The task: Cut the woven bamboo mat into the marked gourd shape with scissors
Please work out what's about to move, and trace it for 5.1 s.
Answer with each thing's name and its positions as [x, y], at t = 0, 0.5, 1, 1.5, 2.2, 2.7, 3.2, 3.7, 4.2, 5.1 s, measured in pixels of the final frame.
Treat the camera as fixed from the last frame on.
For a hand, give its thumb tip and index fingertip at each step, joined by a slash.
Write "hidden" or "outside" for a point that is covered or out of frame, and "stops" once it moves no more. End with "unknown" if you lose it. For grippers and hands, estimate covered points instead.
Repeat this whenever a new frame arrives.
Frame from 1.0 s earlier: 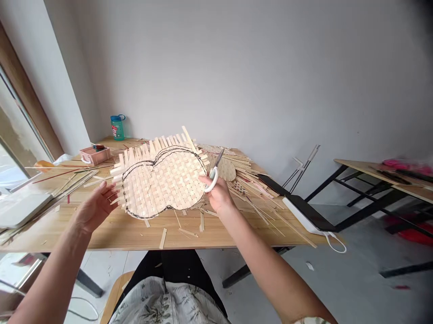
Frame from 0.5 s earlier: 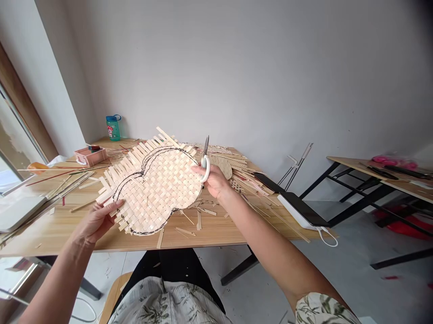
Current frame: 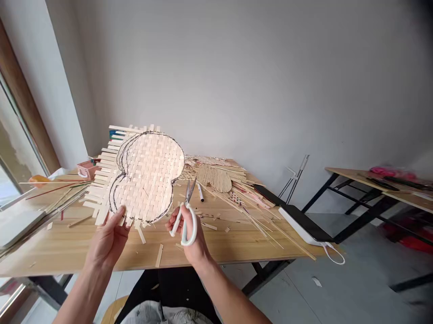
woven bamboo mat with black gourd outline: [143, 176] [139, 171] [146, 176] [148, 181] [143, 185] [147, 213] [148, 194] [143, 187] [129, 186] [135, 190]
white-handled scissors: [186, 206] [183, 206] [181, 208] [178, 212] [190, 205] [206, 190] [207, 196] [199, 203] [192, 212] [186, 210]
left hand: [126, 209]/[117, 201] [122, 208]/[112, 201] [119, 209]/[112, 200] [118, 210]/[113, 196] [118, 211]/[115, 202] [112, 222]/[106, 215] unknown
right hand: [183, 204]/[173, 216] [184, 205]/[173, 225] [185, 205]/[183, 230] [185, 211]/[181, 237] [188, 201]/[187, 218] [193, 196]/[199, 197] [190, 198]/[196, 200] [183, 201]/[190, 206] [187, 211]/[178, 220] [178, 212]/[176, 225]

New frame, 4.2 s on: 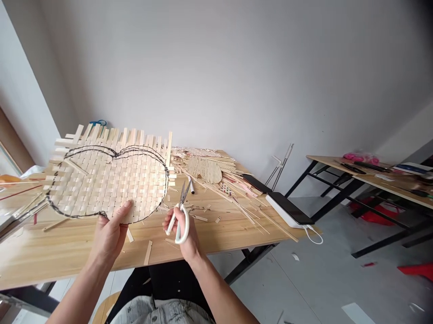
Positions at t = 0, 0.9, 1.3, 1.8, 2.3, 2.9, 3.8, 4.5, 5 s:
woven bamboo mat with black gourd outline: [108, 184] [117, 187] [116, 188] [115, 190] [118, 191] [121, 195] [114, 194] [115, 197] [114, 197]
left hand: [131, 201]/[124, 201] [139, 205]/[133, 209] [139, 206]/[131, 212] [138, 208]/[130, 217] [138, 208]/[130, 214] [138, 216]/[131, 217] [128, 217]/[124, 215] [128, 220]/[123, 217] [128, 220]/[122, 219]
right hand: [174, 206]/[167, 215] [164, 208]/[164, 221] [166, 207]/[166, 219] [165, 213]/[175, 225] [166, 212]/[172, 227] [170, 214]/[173, 222] [169, 220]/[170, 229] [169, 224]/[174, 228] [168, 223]/[170, 227]

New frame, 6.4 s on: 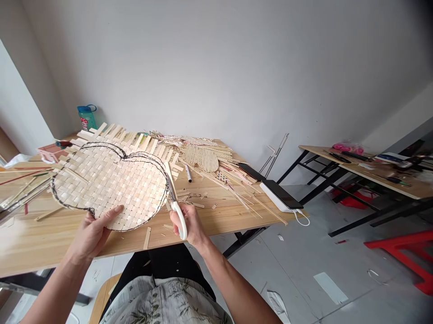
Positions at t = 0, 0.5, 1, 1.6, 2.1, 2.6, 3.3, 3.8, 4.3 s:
woven bamboo mat with black gourd outline: [110, 184] [104, 179] [104, 181] [112, 187] [114, 188] [114, 190] [115, 191] [112, 187] [103, 185]
white-handled scissors: [174, 201] [175, 198] [177, 199] [172, 199] [172, 199] [174, 201] [174, 204] [176, 204] [183, 208]
left hand: [122, 207]/[115, 201] [120, 200]/[112, 196] [117, 199]/[111, 194] [118, 212]/[111, 209] [120, 213]/[110, 211] [118, 213]/[111, 209] [115, 213]/[108, 208] [114, 210]/[104, 205] [106, 208]/[101, 203]
right hand: [169, 216]/[178, 222] [171, 204]/[170, 212] [175, 201]/[170, 214] [164, 204]/[167, 216] [165, 202]/[168, 216] [165, 209]/[174, 222] [169, 217]/[179, 223] [168, 217]/[179, 225] [180, 221]/[187, 229]

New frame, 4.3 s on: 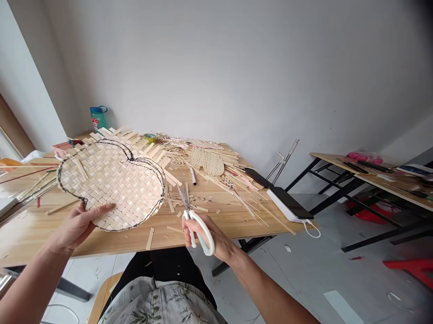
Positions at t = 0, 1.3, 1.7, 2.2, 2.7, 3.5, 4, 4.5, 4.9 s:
woven bamboo mat with black gourd outline: [110, 183] [121, 192] [121, 193] [123, 192] [123, 191] [119, 187] [122, 190] [123, 190] [126, 195]
white-handled scissors: [187, 211] [178, 205] [178, 208] [178, 208] [178, 209] [182, 216] [182, 205] [181, 205] [177, 205]
left hand: [113, 205]/[108, 200] [114, 219]/[90, 220] [113, 217]/[110, 205] [114, 215]/[112, 200] [114, 211]/[111, 198] [115, 208]/[110, 196] [114, 212]/[112, 199] [115, 215]/[114, 199] [115, 218]/[118, 203]
right hand: [184, 223]/[190, 232] [169, 212]/[181, 227] [169, 220]/[184, 227] [172, 224]/[186, 228] [177, 224]/[187, 227] [179, 229]/[187, 238] [176, 209]/[185, 225] [175, 209]/[180, 227] [170, 209]/[175, 224]

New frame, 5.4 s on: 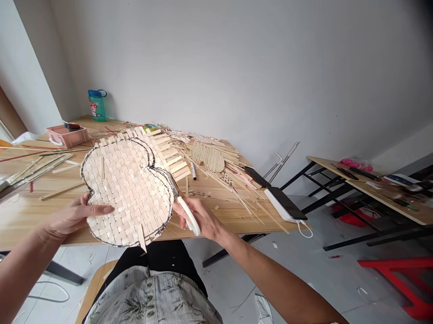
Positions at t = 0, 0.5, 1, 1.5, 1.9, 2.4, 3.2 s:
woven bamboo mat with black gourd outline: [125, 188] [127, 191] [128, 193] [128, 192] [128, 193] [128, 195] [129, 198]
white-handled scissors: [179, 198] [179, 201] [180, 204] [180, 204] [178, 203] [179, 204] [181, 208]
right hand: [170, 206]/[183, 221] [174, 210]/[186, 224] [175, 211]/[187, 225] [176, 212]/[185, 227] [173, 209]/[180, 224] [173, 216]/[189, 226] [184, 224]/[192, 229]

